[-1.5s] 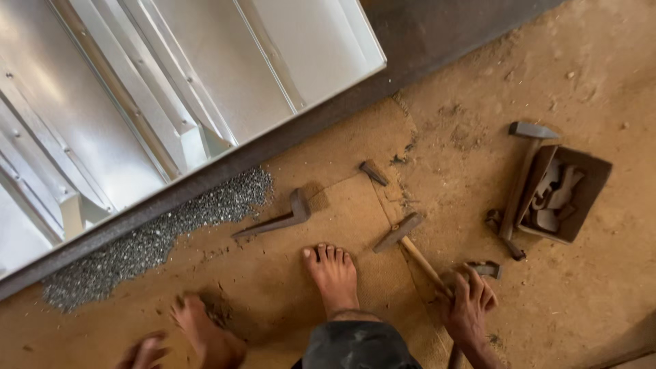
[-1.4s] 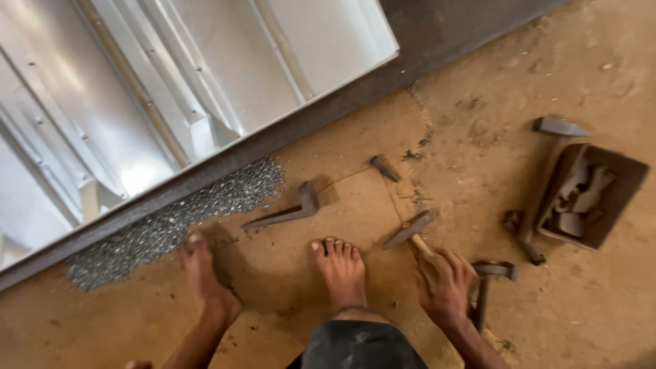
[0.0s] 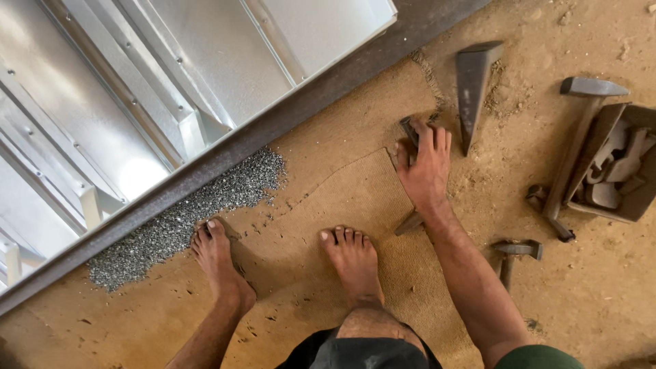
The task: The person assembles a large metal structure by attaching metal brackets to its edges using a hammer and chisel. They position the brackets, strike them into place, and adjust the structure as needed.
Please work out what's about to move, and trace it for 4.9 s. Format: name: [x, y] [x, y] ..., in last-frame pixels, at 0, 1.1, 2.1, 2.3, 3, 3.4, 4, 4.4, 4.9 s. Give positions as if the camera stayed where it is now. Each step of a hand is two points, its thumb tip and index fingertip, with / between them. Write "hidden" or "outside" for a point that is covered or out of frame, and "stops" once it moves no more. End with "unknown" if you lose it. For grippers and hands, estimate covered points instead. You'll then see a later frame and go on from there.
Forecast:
hammer with light wooden handle: [422, 234] [445, 241] [475, 233] stops
short steel punch: [412, 130] [376, 105] [376, 105] [376, 105] [376, 105] [376, 105] [376, 105] [376, 105] [316, 104]
L-shaped pointed iron stake: [473, 90] [473, 90] [473, 90] [473, 90] [473, 90] [473, 90] [508, 106] [519, 98] [519, 98]
shiny metal corner bracket: hidden hidden outside outside [459, 205] [368, 128] [368, 128] [410, 126] [437, 115]
shiny metal corner bracket: hidden hidden hidden hidden hidden [271, 236] [201, 266] [146, 289] [67, 322]
left hand: [214, 223]/[205, 221] [281, 252]/[277, 229] [363, 169]/[382, 157] [356, 177]/[368, 164] [367, 222]/[374, 199] [196, 231]/[245, 216] [257, 237]/[257, 223] [348, 183]/[353, 166] [345, 155]/[353, 134]
right hand: [403, 144]/[417, 123] [454, 259]/[469, 253] outside outside [483, 234]/[489, 236] [338, 249]/[342, 221] [491, 113]/[510, 101] [432, 121]/[440, 127] [447, 144]/[455, 127]

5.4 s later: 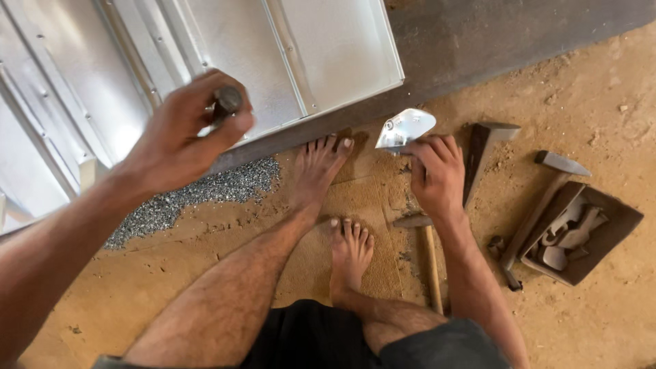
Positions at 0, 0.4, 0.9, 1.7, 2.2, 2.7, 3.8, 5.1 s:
large sheet-metal box: [154, 67] [171, 79] [215, 130] [223, 143] [223, 146] [210, 125] [146, 14] outside
hammer with dark wooden handle: [462, 307] [462, 307] [462, 307] [462, 307] [462, 307] [462, 307] [462, 307] [328, 171]
short steel punch: [224, 103] [282, 147] [278, 176] [277, 176] [275, 188] [284, 170] [324, 144] [356, 118]
shiny metal corner bracket: [405, 131] [399, 130] [413, 95] [413, 104] [423, 150] [418, 130] [403, 174] [403, 174]
left hand: [258, 134]/[249, 128] [278, 141]/[287, 142] [267, 168]/[274, 171] [269, 162]/[273, 168] [283, 177]/[280, 183] [305, 166]/[286, 167] [322, 140]/[315, 143] [387, 115]/[346, 119]
right hand: [414, 154]/[407, 150] [417, 170]/[408, 161] [406, 106]/[416, 106] [408, 106]/[450, 87] [365, 196]/[372, 172] [360, 166]/[371, 144] [419, 211]/[435, 201] [329, 152]/[330, 150]

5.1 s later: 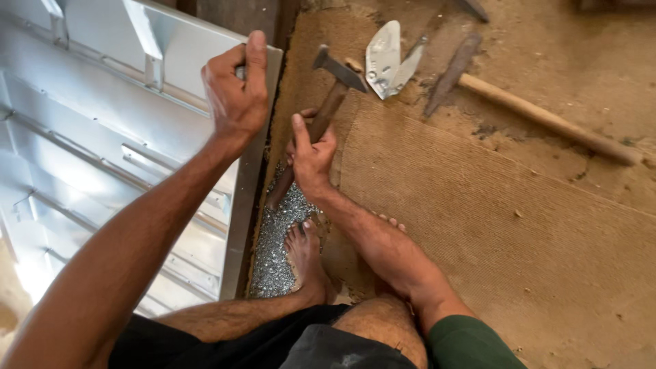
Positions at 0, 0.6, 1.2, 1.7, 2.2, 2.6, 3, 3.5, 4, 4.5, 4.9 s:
large sheet-metal box: [108, 164] [101, 157] [82, 170] [62, 184] [139, 161] [163, 155] [177, 136] [180, 141] [191, 152] [177, 156] [169, 167]
hammer with dark wooden handle: [313, 133] [308, 127] [452, 167] [444, 175] stops
short steel punch: [242, 72] [242, 75] [241, 9] [235, 141] [244, 188] [249, 197] [237, 201] [232, 196] [251, 202] [252, 202] [259, 193]
shiny metal corner bracket: [391, 64] [391, 64] [391, 64] [393, 56] [296, 23] [298, 15] [291, 15] [291, 12] outside [327, 15] [325, 13]
left hand: [255, 40]/[256, 83] [256, 44]/[261, 86] outside/[257, 24] [258, 156]/[241, 129] [258, 175]/[257, 176] [260, 185]/[258, 172] [251, 188]/[249, 171] [246, 182]/[244, 168] [259, 191]/[259, 179] [263, 197]/[258, 178] [276, 183]/[266, 178]
right hand: [292, 120]/[298, 117] [295, 123]/[298, 118] [417, 158]/[429, 142] [407, 78]/[396, 59] [307, 20]/[290, 36] [283, 7]/[281, 10] [271, 19]/[283, 9] [269, 18]/[284, 4] outside [316, 110]/[315, 76] [319, 104]/[310, 78]

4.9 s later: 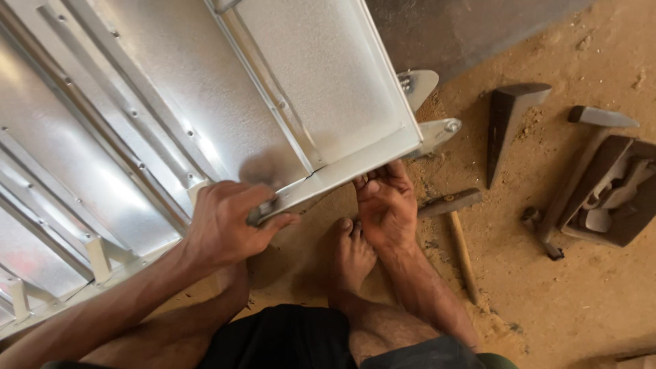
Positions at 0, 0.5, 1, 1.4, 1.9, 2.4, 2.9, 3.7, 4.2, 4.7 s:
large sheet-metal box: [154, 118] [3, 113] outside [6, 1] outside [5, 57] [29, 63] outside outside outside
hammer with dark wooden handle: [390, 264] [387, 268] [384, 271] [355, 205] [322, 182] [319, 184] [319, 205] [290, 207] stops
short steel punch: [258, 214] [329, 89] [339, 69] hidden hidden hidden hidden [305, 88] [383, 101] [376, 115]
shiny metal corner bracket: [425, 115] [428, 119] [416, 98] [408, 83] hidden hidden hidden hidden [427, 113] [427, 113]
left hand: [284, 218]/[272, 203] [434, 163]/[377, 135] [396, 115]/[390, 107] [380, 99]/[372, 84] [361, 98]/[342, 99] [367, 104]/[357, 97] [376, 104]/[362, 101] [330, 69]/[336, 36] [374, 106]/[393, 99] [371, 112]/[392, 99]
right hand: [374, 186]/[379, 155] [370, 179]/[383, 142] [368, 233]/[391, 224] [376, 188]/[366, 177] [323, 148]/[343, 127] [315, 156]/[340, 144] [317, 169]/[344, 153] [381, 130]/[386, 123] [392, 131]/[398, 111] [389, 135]/[403, 108]

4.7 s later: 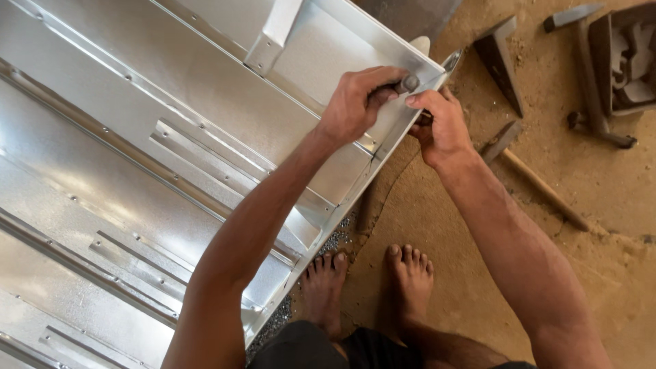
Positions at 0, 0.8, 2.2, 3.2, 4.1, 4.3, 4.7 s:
large sheet-metal box: [154, 179] [139, 184] stops
hammer with light wooden handle: [533, 179] [514, 183] [597, 94] [616, 171] [516, 198] [516, 215] [516, 215]
hammer with dark wooden handle: [368, 197] [368, 197] [368, 197] [368, 197] [368, 197] [368, 197] [413, 165]
short steel punch: [400, 86] [396, 81] [402, 72] [393, 69] [374, 72] [353, 72] [329, 96]
left hand: [395, 87]/[406, 68] [393, 85]/[407, 74] [398, 79]/[414, 66] [393, 80]/[408, 65] [367, 93]/[386, 90] [338, 102]/[361, 91] [349, 128]/[350, 115]
right hand: [416, 98]/[414, 80] [519, 188]/[521, 193] [539, 139]/[524, 148] [550, 141]/[525, 155] [515, 203]/[526, 193] [445, 174]/[446, 162] [381, 144]/[405, 105]

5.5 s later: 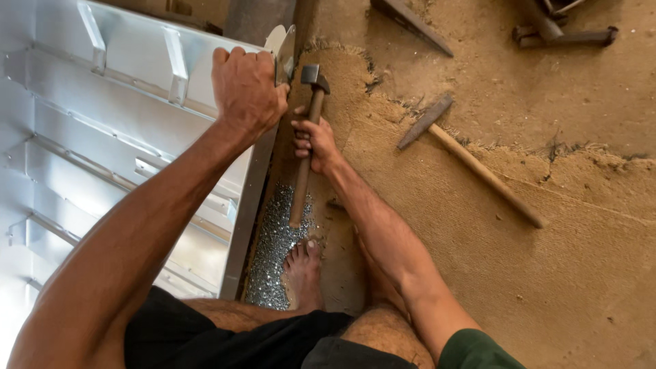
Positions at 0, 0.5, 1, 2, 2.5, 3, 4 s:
large sheet-metal box: [118, 174] [121, 172] [114, 171] [103, 185] [86, 183] [50, 215] [68, 184]
hammer with dark wooden handle: [306, 141] [306, 158] [304, 158] [350, 151] [350, 151] [350, 151] [338, 158]
shiny metal corner bracket: [282, 49] [283, 46] [282, 46] [292, 46] [297, 37] [289, 26] [271, 3]
left hand: [287, 91]/[262, 76] [286, 82]/[268, 79] [286, 82]/[269, 80] [296, 88]/[283, 89] [312, 92]/[299, 88] [318, 71]/[313, 72] [282, 43]/[273, 36]
right hand: [287, 115]/[292, 105] [290, 136]/[292, 130] [296, 137]/[299, 129] [251, 149]/[286, 108] [255, 137]/[301, 99] [258, 135]/[301, 86] [293, 106]/[301, 74]

